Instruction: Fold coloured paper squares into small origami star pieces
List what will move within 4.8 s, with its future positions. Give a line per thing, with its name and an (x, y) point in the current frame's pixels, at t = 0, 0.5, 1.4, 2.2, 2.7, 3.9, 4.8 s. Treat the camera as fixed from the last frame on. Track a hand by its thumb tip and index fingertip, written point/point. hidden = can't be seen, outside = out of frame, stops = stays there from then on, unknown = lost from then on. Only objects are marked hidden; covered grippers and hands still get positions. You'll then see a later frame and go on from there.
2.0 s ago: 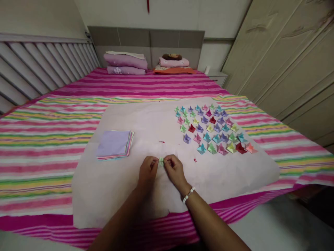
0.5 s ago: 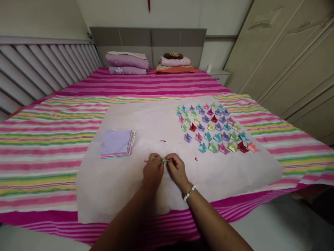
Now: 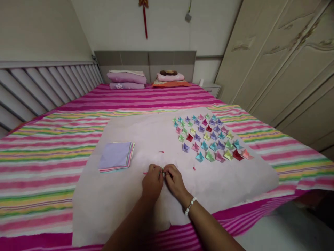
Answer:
light green origami piece: (163, 173) (162, 171) (168, 167) (158, 167) (159, 168) (191, 156) (189, 157)
left hand: (161, 172)/(162, 172) (159, 172)/(163, 169) (167, 169)/(168, 161) (155, 171)/(158, 164) (156, 168)/(160, 166) (148, 183)/(151, 182) (159, 169)/(163, 167)
right hand: (168, 173)/(163, 174) (169, 173)/(165, 176) (178, 169)/(173, 172) (167, 173)/(162, 169) (159, 174)/(156, 173) (195, 161)/(193, 163) (193, 160)/(190, 161)

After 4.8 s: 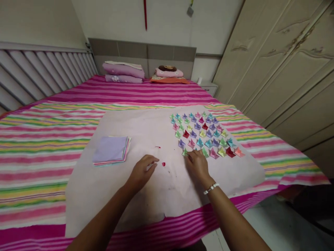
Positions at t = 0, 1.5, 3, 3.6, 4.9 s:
lavender paper square: (111, 149) (111, 149) (110, 148) (108, 147) (153, 178)
left hand: (155, 163)/(159, 162) (173, 151)/(176, 149) (117, 160)/(117, 152) (112, 155)/(116, 155) (148, 194)/(150, 178)
right hand: (188, 156)/(185, 157) (184, 156)/(183, 153) (129, 165)/(121, 154) (128, 167)/(120, 156) (163, 167)/(159, 165)

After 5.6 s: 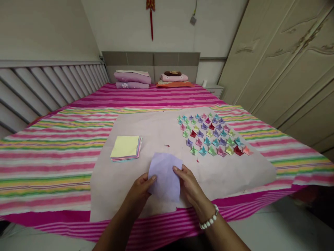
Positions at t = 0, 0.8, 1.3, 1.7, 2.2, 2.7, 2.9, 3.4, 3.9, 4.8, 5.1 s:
lavender paper square: (165, 176) (169, 175) (166, 185) (168, 161) (152, 167) (159, 171) (161, 172) (158, 175) (156, 176) (158, 168) (155, 175)
left hand: (158, 175)/(162, 173) (164, 180)/(157, 163) (166, 184)/(166, 178) (143, 165)/(147, 158) (154, 167)/(158, 167) (159, 173)/(165, 170) (158, 171)/(164, 165) (157, 172)/(160, 168) (159, 177)/(163, 171) (157, 176)/(160, 173) (154, 176)/(157, 173)
right hand: (175, 167)/(172, 163) (171, 174)/(168, 170) (175, 170)/(174, 172) (176, 170)/(177, 168) (166, 189)/(175, 159) (173, 185)/(161, 180) (171, 187)/(161, 183) (172, 187)/(162, 183) (169, 190)/(163, 186) (171, 182)/(169, 175) (172, 191)/(171, 161)

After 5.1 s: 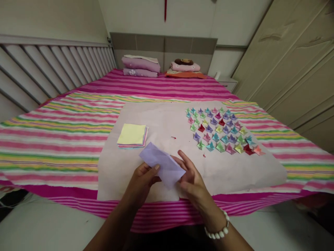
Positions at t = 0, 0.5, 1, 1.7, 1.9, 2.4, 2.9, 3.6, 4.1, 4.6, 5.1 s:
lavender paper square: (162, 165) (164, 167) (163, 168) (163, 160) (162, 162) (169, 169) (174, 174) (169, 176) (169, 178) (174, 171) (170, 176)
left hand: (161, 165)/(163, 162) (165, 169)/(165, 165) (162, 169)/(161, 162) (166, 169)/(168, 164) (170, 173)/(169, 170) (168, 170)/(156, 171) (169, 176)/(170, 166) (165, 166)/(162, 177) (165, 167)/(166, 181) (169, 168)/(167, 165) (164, 176)/(166, 161)
right hand: (180, 182)/(180, 152) (174, 174)/(176, 168) (174, 175)/(177, 175) (176, 169)/(179, 174) (174, 171)/(179, 171) (171, 174)/(174, 176) (175, 172)/(179, 172) (184, 157)/(177, 166) (173, 167)/(171, 167) (172, 170)/(171, 168) (173, 170)/(171, 167)

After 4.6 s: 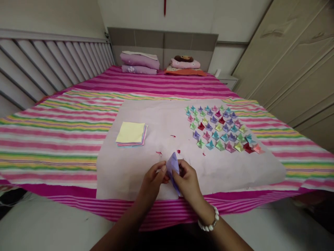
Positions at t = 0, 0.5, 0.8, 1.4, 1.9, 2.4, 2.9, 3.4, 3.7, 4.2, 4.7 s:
lavender paper square: (173, 169) (170, 174) (169, 168) (169, 163) (168, 164) (169, 167) (168, 169) (167, 173) (167, 174) (168, 171) (169, 170)
left hand: (168, 167)/(166, 163) (163, 174)/(165, 160) (164, 166)/(169, 165) (158, 160)/(165, 166) (166, 170)/(164, 165) (163, 172)/(170, 172) (167, 181)/(171, 169) (165, 175)/(168, 176) (163, 176)/(168, 173) (167, 176)/(169, 174) (167, 176)/(167, 169)
right hand: (171, 169)/(171, 167) (173, 169)/(170, 166) (176, 163)/(172, 163) (171, 171)/(173, 175) (170, 174)/(172, 176) (171, 173)/(171, 176) (172, 171)/(172, 178) (175, 176)/(173, 170) (177, 175)/(177, 175) (176, 174)/(178, 172) (173, 175)/(172, 166)

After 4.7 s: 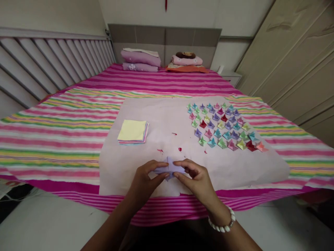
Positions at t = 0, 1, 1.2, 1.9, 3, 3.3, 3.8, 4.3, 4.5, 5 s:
lavender paper square: (170, 167) (170, 176) (168, 175) (172, 168) (175, 171) (175, 165) (174, 168) (176, 168) (171, 162) (172, 161)
left hand: (168, 173)/(169, 166) (169, 172)/(163, 175) (163, 163)/(165, 166) (169, 170)/(164, 170) (170, 170)/(165, 172) (168, 165)/(172, 168) (169, 169)/(169, 162) (172, 178)/(177, 167) (170, 167)/(171, 166) (171, 165)/(174, 163)
right hand: (175, 172)/(174, 164) (173, 173)/(174, 177) (173, 172)/(175, 175) (181, 161)/(178, 168) (174, 171)/(174, 154) (176, 166)/(176, 152) (177, 168)/(171, 153) (176, 165)/(175, 158) (180, 158)/(174, 158) (173, 168)/(174, 172)

